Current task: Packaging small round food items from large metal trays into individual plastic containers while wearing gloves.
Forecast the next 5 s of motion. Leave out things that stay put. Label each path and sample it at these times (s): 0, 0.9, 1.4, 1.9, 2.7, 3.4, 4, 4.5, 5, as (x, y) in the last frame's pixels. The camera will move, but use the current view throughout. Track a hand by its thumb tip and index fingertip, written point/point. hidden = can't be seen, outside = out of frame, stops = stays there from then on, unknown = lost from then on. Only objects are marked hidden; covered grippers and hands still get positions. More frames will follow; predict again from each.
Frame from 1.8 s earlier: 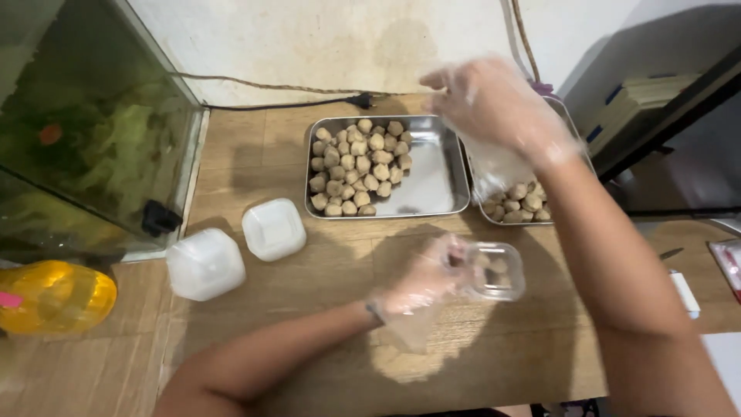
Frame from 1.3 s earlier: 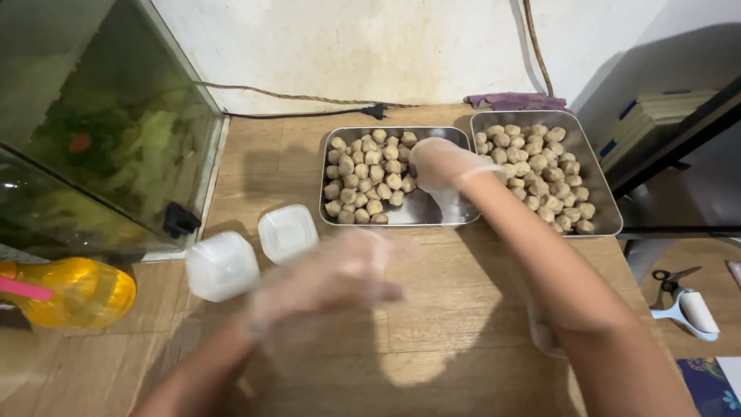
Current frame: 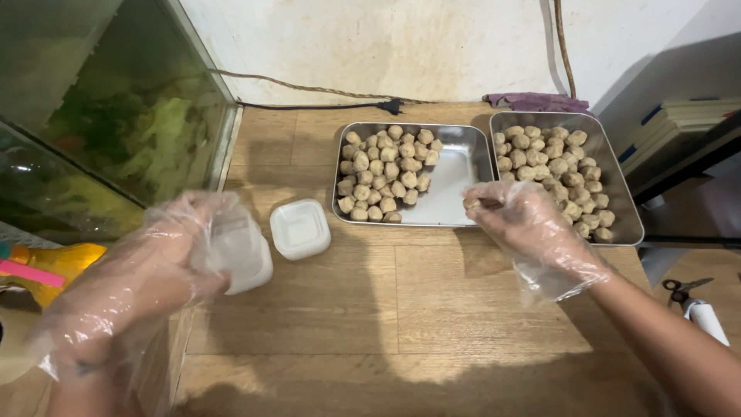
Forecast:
clear plastic container: (229, 247) (429, 264) stops
clear plastic lid: (299, 228) (299, 228) (299, 228) (299, 228) (299, 228) (299, 228) (299, 228) (306, 221) (369, 197)
round brown food ball: (472, 205) (440, 272) stops
round brown food ball: hidden (407, 193) (444, 209) (437, 254) stops
round brown food ball: hidden hidden hidden hidden (402, 191) (425, 199) (422, 271) stops
left hand: (212, 284)/(236, 199) (432, 293)/(448, 235) (432, 303)/(430, 240) (433, 293)/(438, 240) (432, 281)/(432, 250) (437, 291)/(428, 248) (401, 287)/(402, 261) (316, 240)/(299, 202) (394, 248)/(377, 168)
right hand: (472, 211)/(464, 205) (447, 217)/(454, 238) (435, 223)/(443, 223) (465, 205)/(470, 198) (427, 258)/(426, 265) (415, 230)/(408, 216) (470, 223)/(453, 237) (496, 216)/(511, 236) (459, 231)/(452, 190)

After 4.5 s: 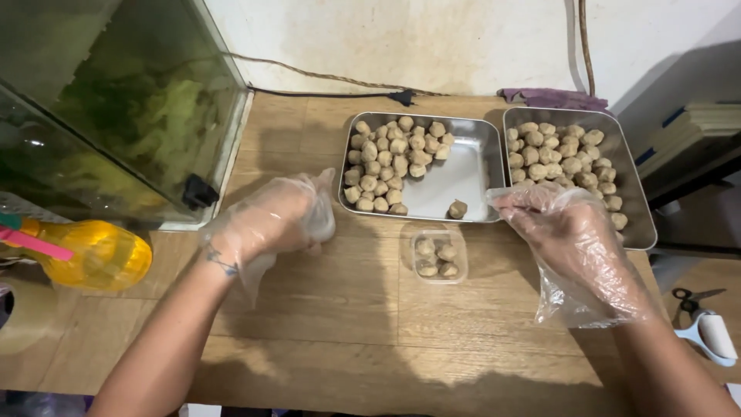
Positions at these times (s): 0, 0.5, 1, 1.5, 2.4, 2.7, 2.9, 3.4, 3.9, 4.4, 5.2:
clear plastic container: (439, 256) (439, 256) (439, 256) (438, 262) (601, 374) hidden hidden hidden hidden hidden hidden
clear plastic lid: (313, 211) (377, 189) (447, 241) (438, 255) hidden hidden hidden hidden hidden hidden hidden
clear plastic container: (240, 242) (240, 242) (240, 242) (240, 242) (240, 242) (240, 242) (245, 241) (244, 236) (426, 265) stops
round brown food ball: (457, 208) (457, 208) (457, 208) (457, 208) (464, 207) (466, 207) (463, 210) (487, 207) (464, 242) (442, 275) (442, 275)
round brown food ball: hidden hidden hidden hidden (400, 211) (400, 211) (400, 211) (400, 211) (400, 211) (394, 208) (437, 257)
left hand: (322, 230)/(307, 191) (400, 242)/(387, 159) (464, 282)/(437, 204) (427, 267)/(424, 253) (446, 324)/(455, 294) (249, 279)/(272, 190) (250, 286)/(248, 201) (236, 277)/(252, 209) (421, 302)/(434, 237) (433, 312)/(432, 244) (428, 303)/(432, 277)
right hand: (506, 215)/(520, 236) (467, 228)/(462, 186) (449, 279)/(451, 197) (451, 292)/(450, 253) (453, 205)/(457, 213) (472, 191)/(466, 209) (480, 209)/(457, 204) (491, 209)/(503, 233) (447, 260)/(427, 241) (389, 216)/(387, 213) (443, 264)/(431, 265)

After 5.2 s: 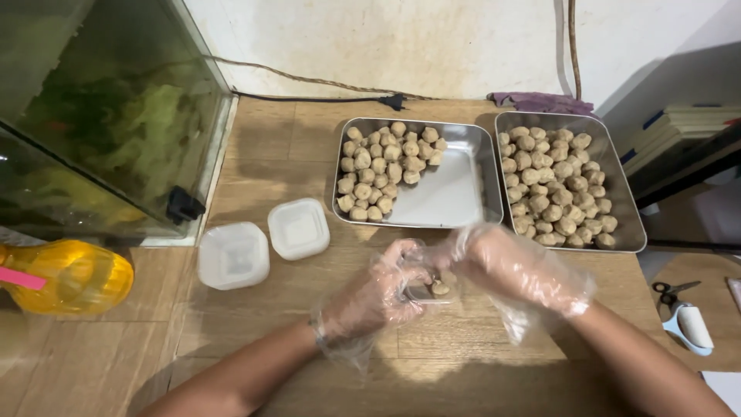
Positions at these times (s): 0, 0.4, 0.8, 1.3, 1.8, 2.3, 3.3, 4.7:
clear plastic lid: (299, 228) (299, 228) (299, 228) (299, 228) (299, 228) (299, 228) (412, 253) (548, 326)
round brown food ball: (384, 205) (386, 207) (440, 231) (426, 262) (426, 262) (426, 262) (426, 262) hidden
round brown food ball: (389, 191) (389, 191) (389, 191) (389, 191) (418, 212) (430, 284) (430, 284) hidden
left hand: (430, 314)/(432, 287) (428, 314)/(431, 286) (426, 309)/(431, 273) (429, 305)/(419, 275) (429, 303)/(424, 264) (411, 319)/(423, 272) (415, 300)/(408, 208) (517, 323)/(517, 301)
right hand: (445, 275)/(433, 276) (377, 213)/(385, 210) (433, 258)/(430, 242) (419, 246)/(425, 242) (407, 224)/(407, 217) (468, 264)/(452, 265) (470, 275)/(457, 222) (404, 212)/(406, 201)

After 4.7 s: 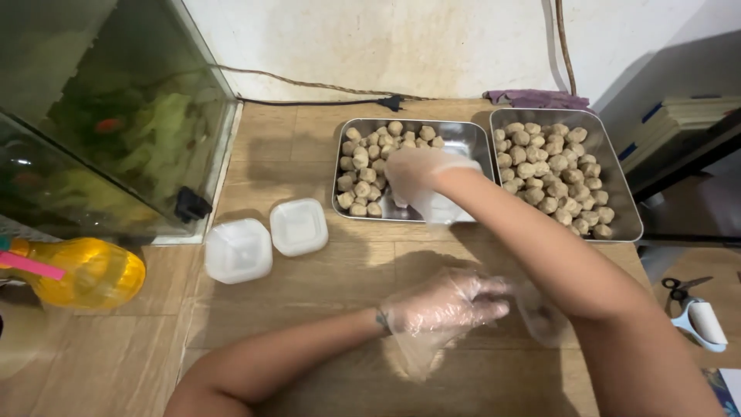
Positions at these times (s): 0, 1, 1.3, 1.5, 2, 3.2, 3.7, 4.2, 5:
clear plastic container: (237, 250) (242, 245) (239, 239) (320, 242) (431, 267) (433, 261) (434, 259) (431, 258) (429, 255)
round brown food ball: (401, 198) (453, 201) (460, 195) (461, 201) (442, 275) (443, 268) stops
round brown food ball: hidden hidden hidden hidden hidden (457, 174) (439, 211) (422, 245) (420, 245)
round brown food ball: hidden hidden hidden hidden hidden (437, 163) (437, 163) (437, 163) (423, 252)
left hand: (510, 308)/(511, 288) (247, 286)/(247, 212) (227, 275)/(259, 215) (355, 283)/(383, 227) (431, 305)/(437, 254) (431, 297)/(435, 262) (431, 301)/(436, 262) (440, 301)/(431, 242) (434, 295)/(425, 257)
right hand: (401, 207)/(403, 196) (453, 212)/(445, 209) (465, 213)/(456, 206) (460, 222)/(457, 219) (463, 267)/(456, 244) (444, 198)/(448, 205) (440, 194)/(458, 200) (444, 216)/(445, 217) (445, 233)/(447, 225)

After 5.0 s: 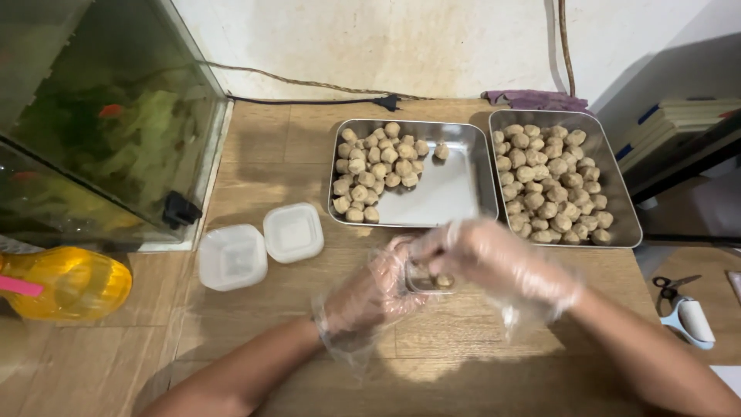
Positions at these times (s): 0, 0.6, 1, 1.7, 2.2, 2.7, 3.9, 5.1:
clear plastic lid: (293, 232) (293, 232) (299, 239) (297, 233) (294, 232) (433, 251) (441, 266) hidden
round brown food ball: (440, 152) (440, 152) (440, 152) (440, 152) (440, 152) (440, 152) (440, 152) (457, 206)
left hand: (435, 309)/(426, 269) (370, 295)/(369, 225) (306, 294)/(318, 215) (302, 273)/(299, 201) (297, 272)/(302, 190) (461, 297)/(435, 221) (428, 273)/(424, 258) (250, 296)/(241, 208)
right hand: (446, 243)/(448, 235) (482, 224)/(473, 221) (466, 232)/(465, 241) (469, 233)/(463, 234) (470, 234)/(472, 245) (430, 297)/(439, 238) (455, 256)/(445, 234) (460, 210)/(449, 211)

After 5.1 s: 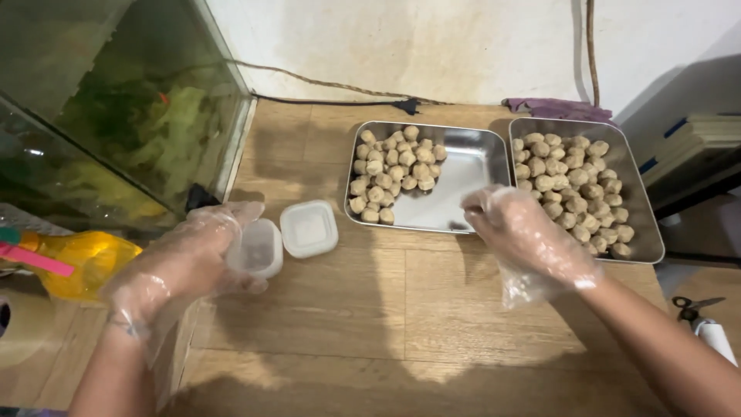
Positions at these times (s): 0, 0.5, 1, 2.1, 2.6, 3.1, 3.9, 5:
clear plastic container: (254, 248) (253, 243) (345, 246) (440, 272) stops
round brown food ball: (472, 208) (480, 215) (488, 223) (448, 282) (448, 282) (448, 282) (448, 282) hidden
round brown food ball: (439, 152) (439, 152) (439, 152) (455, 163) (446, 264) (446, 264) (446, 264) hidden
round brown food ball: hidden hidden hidden (436, 171) (436, 171) (451, 176) (429, 266) hidden
round brown food ball: hidden hidden hidden (426, 181) (426, 181) (426, 181) (422, 181) (432, 281)
left hand: (264, 288)/(259, 202) (260, 284)/(260, 203) (327, 272)/(343, 216) (434, 311)/(441, 273) (433, 312)/(438, 274) (431, 309)/(433, 281) (432, 305)/(423, 282) (435, 300)/(436, 254)
right hand: (474, 213)/(463, 214) (490, 238)/(509, 259) (482, 239)/(477, 221) (449, 188)/(451, 186) (445, 251)/(445, 257) (441, 195)/(444, 193) (421, 203)/(427, 182) (434, 282)/(413, 274)

